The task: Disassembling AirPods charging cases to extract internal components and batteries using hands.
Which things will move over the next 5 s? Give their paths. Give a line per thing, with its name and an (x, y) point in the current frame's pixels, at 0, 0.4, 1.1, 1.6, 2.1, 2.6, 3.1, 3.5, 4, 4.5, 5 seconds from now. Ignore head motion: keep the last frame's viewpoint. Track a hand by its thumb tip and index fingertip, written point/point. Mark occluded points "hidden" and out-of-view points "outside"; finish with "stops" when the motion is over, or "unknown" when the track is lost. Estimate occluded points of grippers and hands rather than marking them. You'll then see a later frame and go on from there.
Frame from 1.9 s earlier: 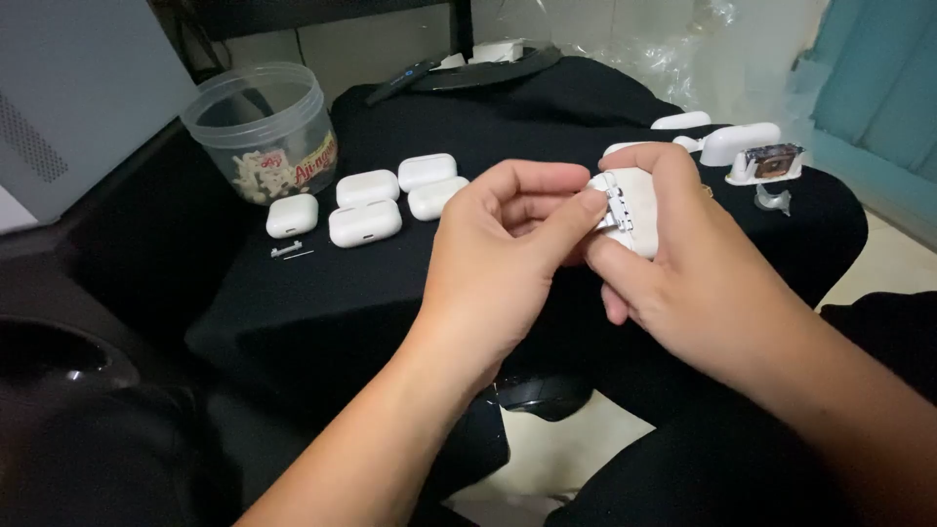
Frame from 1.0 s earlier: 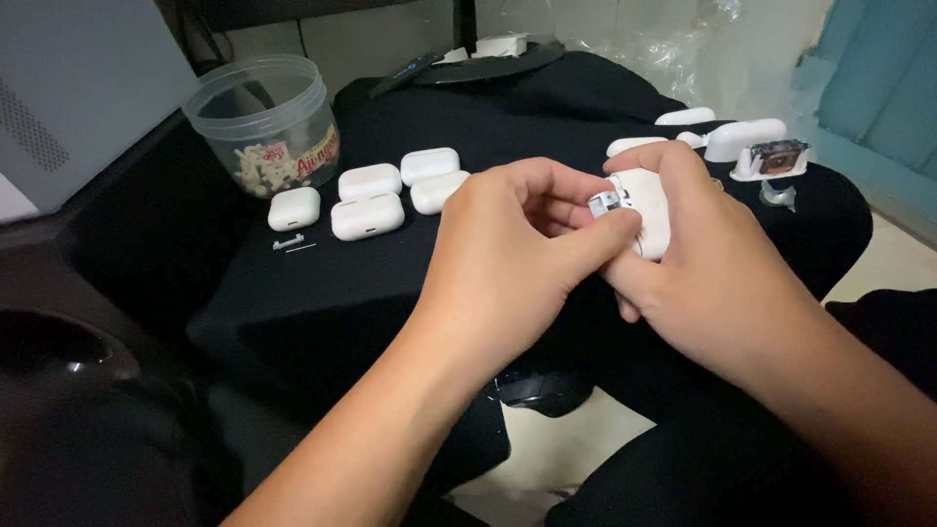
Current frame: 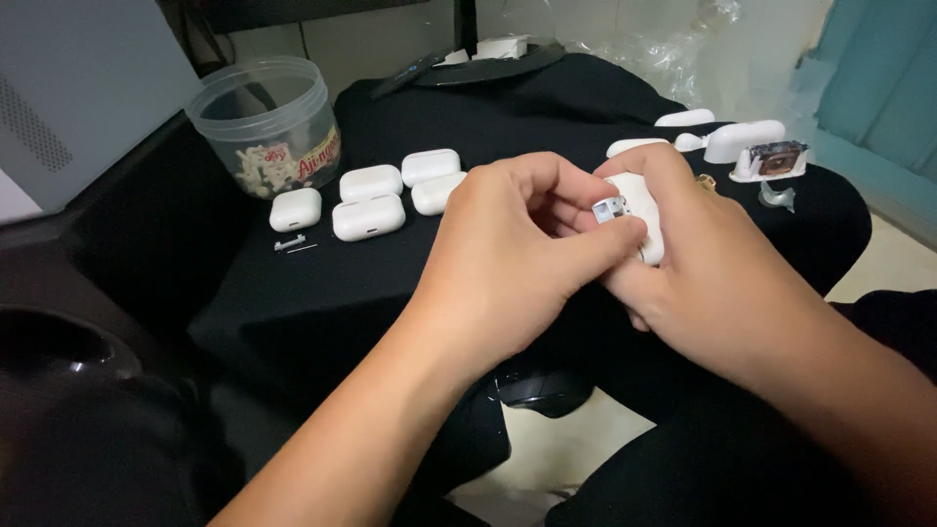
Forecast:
white AirPods case shell: (641, 214) (645, 213) (651, 211) (637, 187) (636, 204) (639, 187) (637, 191) (629, 204) (624, 219) (622, 226) (635, 221)
silver metal hinge piece: (611, 209) (608, 201) (618, 202) (574, 159) (589, 170) (600, 202) (590, 198) (580, 188) (578, 208) (577, 221) (592, 208)
left hand: (628, 233)/(618, 220) (621, 229)/(618, 212) (596, 194)/(624, 204) (567, 171)/(579, 158) (580, 179)/(595, 161) (583, 202)/(600, 188) (591, 223)/(588, 195) (584, 206)/(570, 190) (586, 231)/(569, 207) (583, 247)/(562, 231) (605, 226)/(589, 217)
right hand: (607, 260)/(604, 189) (607, 259)/(611, 183) (595, 240)/(598, 178) (616, 210)/(603, 164) (639, 186)/(598, 166) (629, 205)/(613, 159) (629, 206)/(614, 163) (604, 250)/(583, 168) (591, 277)/(579, 178) (591, 282)/(574, 186) (599, 276)/(589, 182)

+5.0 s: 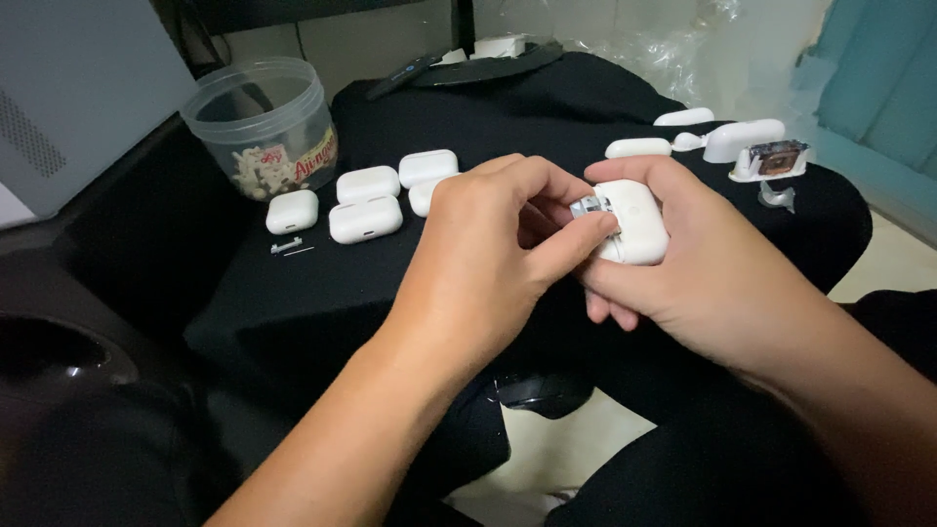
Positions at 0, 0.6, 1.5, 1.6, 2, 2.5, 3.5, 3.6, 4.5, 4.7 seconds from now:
white AirPods case shell: (632, 221) (637, 214) (604, 204) (603, 209) (594, 228) (600, 242) (612, 272) (612, 265) (621, 224) (619, 224)
silver metal hinge piece: (589, 208) (603, 205) (635, 188) (636, 187) (619, 203) (637, 212) (572, 229) (569, 219) (585, 207) (577, 209)
left hand: (602, 226)/(586, 217) (620, 231)/(608, 214) (582, 214)/(604, 184) (589, 232)/(600, 187) (571, 241)/(581, 215) (558, 243)/(572, 215) (601, 243)/(589, 224) (597, 233)/(588, 210) (577, 231)/(571, 159) (571, 231)/(569, 165)
right hand: (597, 276)/(587, 182) (604, 253)/(598, 195) (590, 215)/(604, 261) (600, 217)/(590, 255) (599, 250)/(584, 291) (626, 226)/(576, 259) (572, 293)/(551, 293) (572, 288)/(554, 285) (582, 263)/(575, 191) (577, 260)/(585, 186)

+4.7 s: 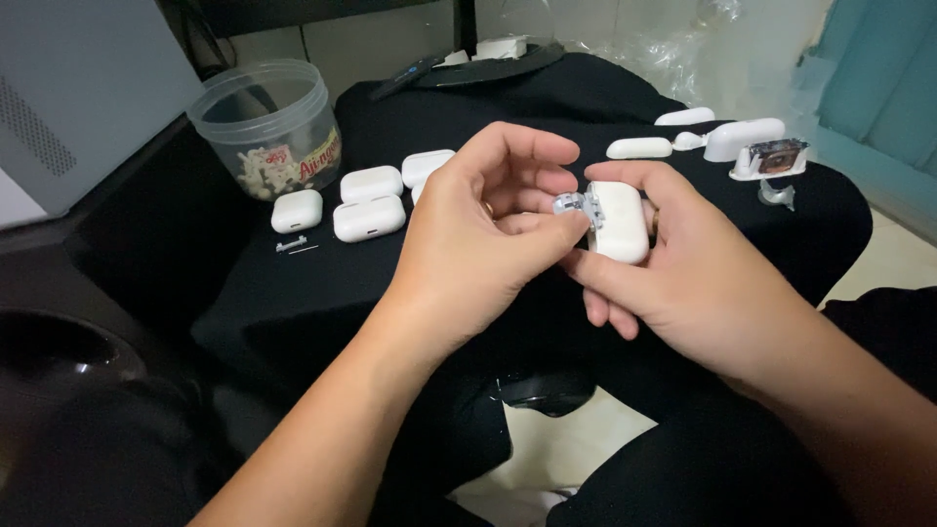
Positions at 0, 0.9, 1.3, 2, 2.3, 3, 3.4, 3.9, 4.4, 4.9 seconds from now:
silver metal hinge piece: (577, 206) (567, 225) (575, 213) (589, 210) (591, 220) (589, 218) (598, 212) (596, 220) (605, 218) (603, 206)
left hand: (571, 228)/(569, 162) (565, 245)/(583, 178) (571, 238)/(584, 181) (589, 218)/(580, 193) (587, 221)/(576, 197) (585, 218)/(571, 195) (577, 212)/(570, 184) (576, 209)/(565, 181) (578, 196)/(580, 174) (576, 186)/(576, 166)
right hand: (578, 258)/(585, 183) (574, 283)/(580, 195) (578, 274)/(596, 177) (603, 262)/(599, 180) (597, 265)/(598, 181) (589, 267)/(597, 179) (586, 260)/(596, 175) (576, 276)/(584, 200) (579, 260)/(586, 214) (580, 272)/(581, 202)

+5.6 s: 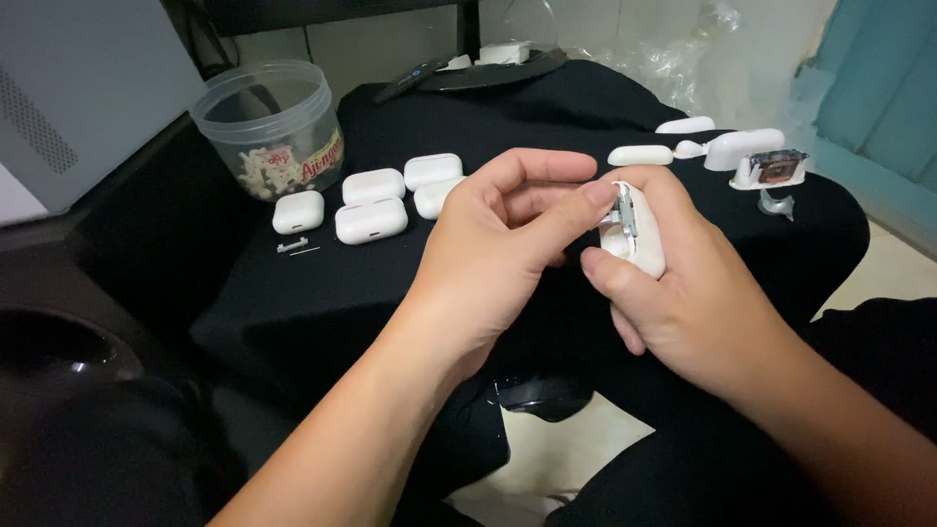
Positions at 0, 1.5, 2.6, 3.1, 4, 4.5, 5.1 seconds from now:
white AirPods case shell: (635, 234) (643, 249) (599, 279) (626, 204) (626, 230) (623, 232) (585, 195)
silver metal hinge piece: (621, 212) (630, 200) (609, 230) (465, 173) (428, 235) stops
left hand: (600, 195)/(597, 177) (618, 260)/(629, 195) (588, 216)/(612, 220) (458, 171)/(458, 177) (608, 234)/(595, 211) (608, 245)/(596, 213) (578, 206)/(573, 196)
right hand: (600, 266)/(598, 183) (663, 207)/(587, 253) (608, 270)/(574, 314) (624, 215)/(572, 190) (575, 283)/(589, 189) (563, 290)/(598, 171) (743, 126)/(787, 107)

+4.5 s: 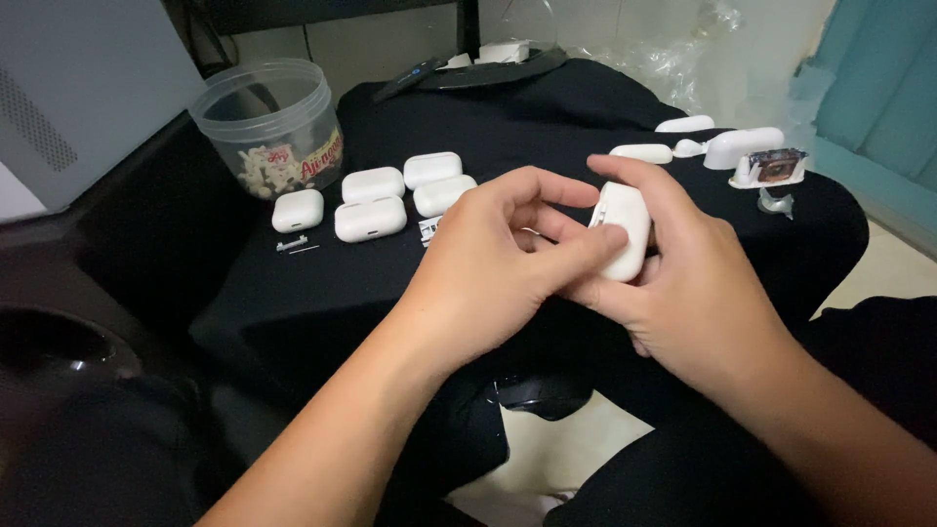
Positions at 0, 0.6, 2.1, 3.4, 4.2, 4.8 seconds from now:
white AirPods case shell: (622, 230) (584, 193) (587, 162) (609, 189) (602, 198) (631, 165)
gray curved metal hinge piece: (776, 203) (776, 203) (671, 153) (621, 185) (626, 183) (683, 153)
case inner assembly with copper coil: hidden hidden hidden hidden (573, 150) (550, 158)
left hand: (607, 243)/(595, 210) (577, 203)/(571, 193) (583, 173)/(569, 160) (582, 202)/(576, 153) (573, 167)/(542, 123) (523, 161)/(513, 147)
right hand: (562, 288)/(597, 168) (743, 123)/(787, 104) (702, 126)/(667, 142) (651, 157)/(612, 187) (654, 171)/(620, 189) (714, 116)/(621, 140)

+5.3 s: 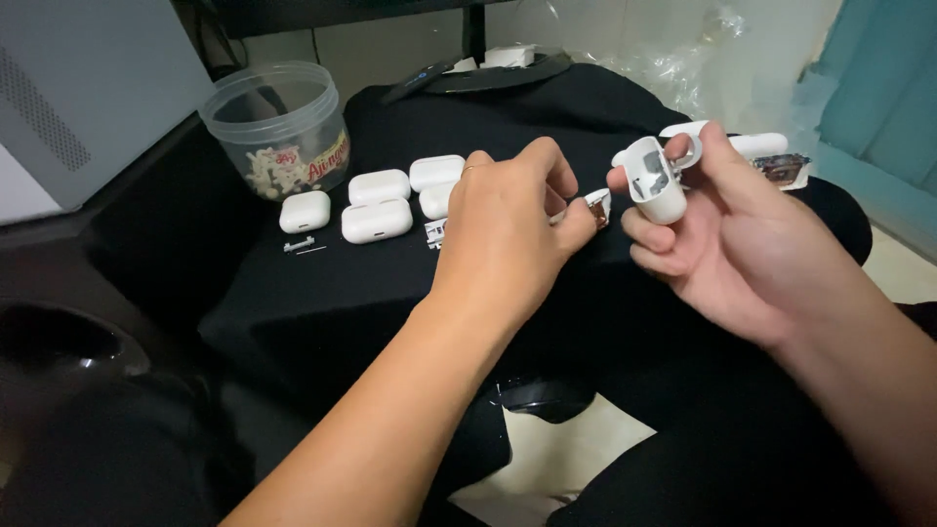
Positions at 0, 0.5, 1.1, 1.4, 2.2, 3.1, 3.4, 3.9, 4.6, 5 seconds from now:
white AirPods case shell: (650, 180) (648, 188) (637, 227) (608, 223) (602, 203) (636, 155) (638, 160) (643, 153) (639, 157) (620, 185)
gray curved metal hinge piece: (685, 151) (679, 157) (637, 190) (610, 166) (585, 177) (586, 178) (586, 180) (588, 169) (589, 183) (585, 167)
case inner assembly with copper coil: (593, 211) (602, 239) stops
left hand: (587, 216)/(562, 207) (576, 212)/(574, 207) (626, 194)/(631, 169) (594, 181)/(597, 153) (572, 190)/(577, 157) (611, 201)/(615, 171) (609, 206)/(615, 176) (612, 191)/(612, 166) (610, 206)/(614, 183) (595, 185)/(608, 163)
right hand: (710, 122)/(669, 149) (709, 124)/(658, 156) (659, 153)/(620, 192) (633, 180)/(611, 189) (621, 209)/(607, 162) (637, 193)/(638, 126) (635, 200)/(632, 129) (643, 191)/(638, 124) (638, 197)/(632, 123) (641, 179)/(606, 138)

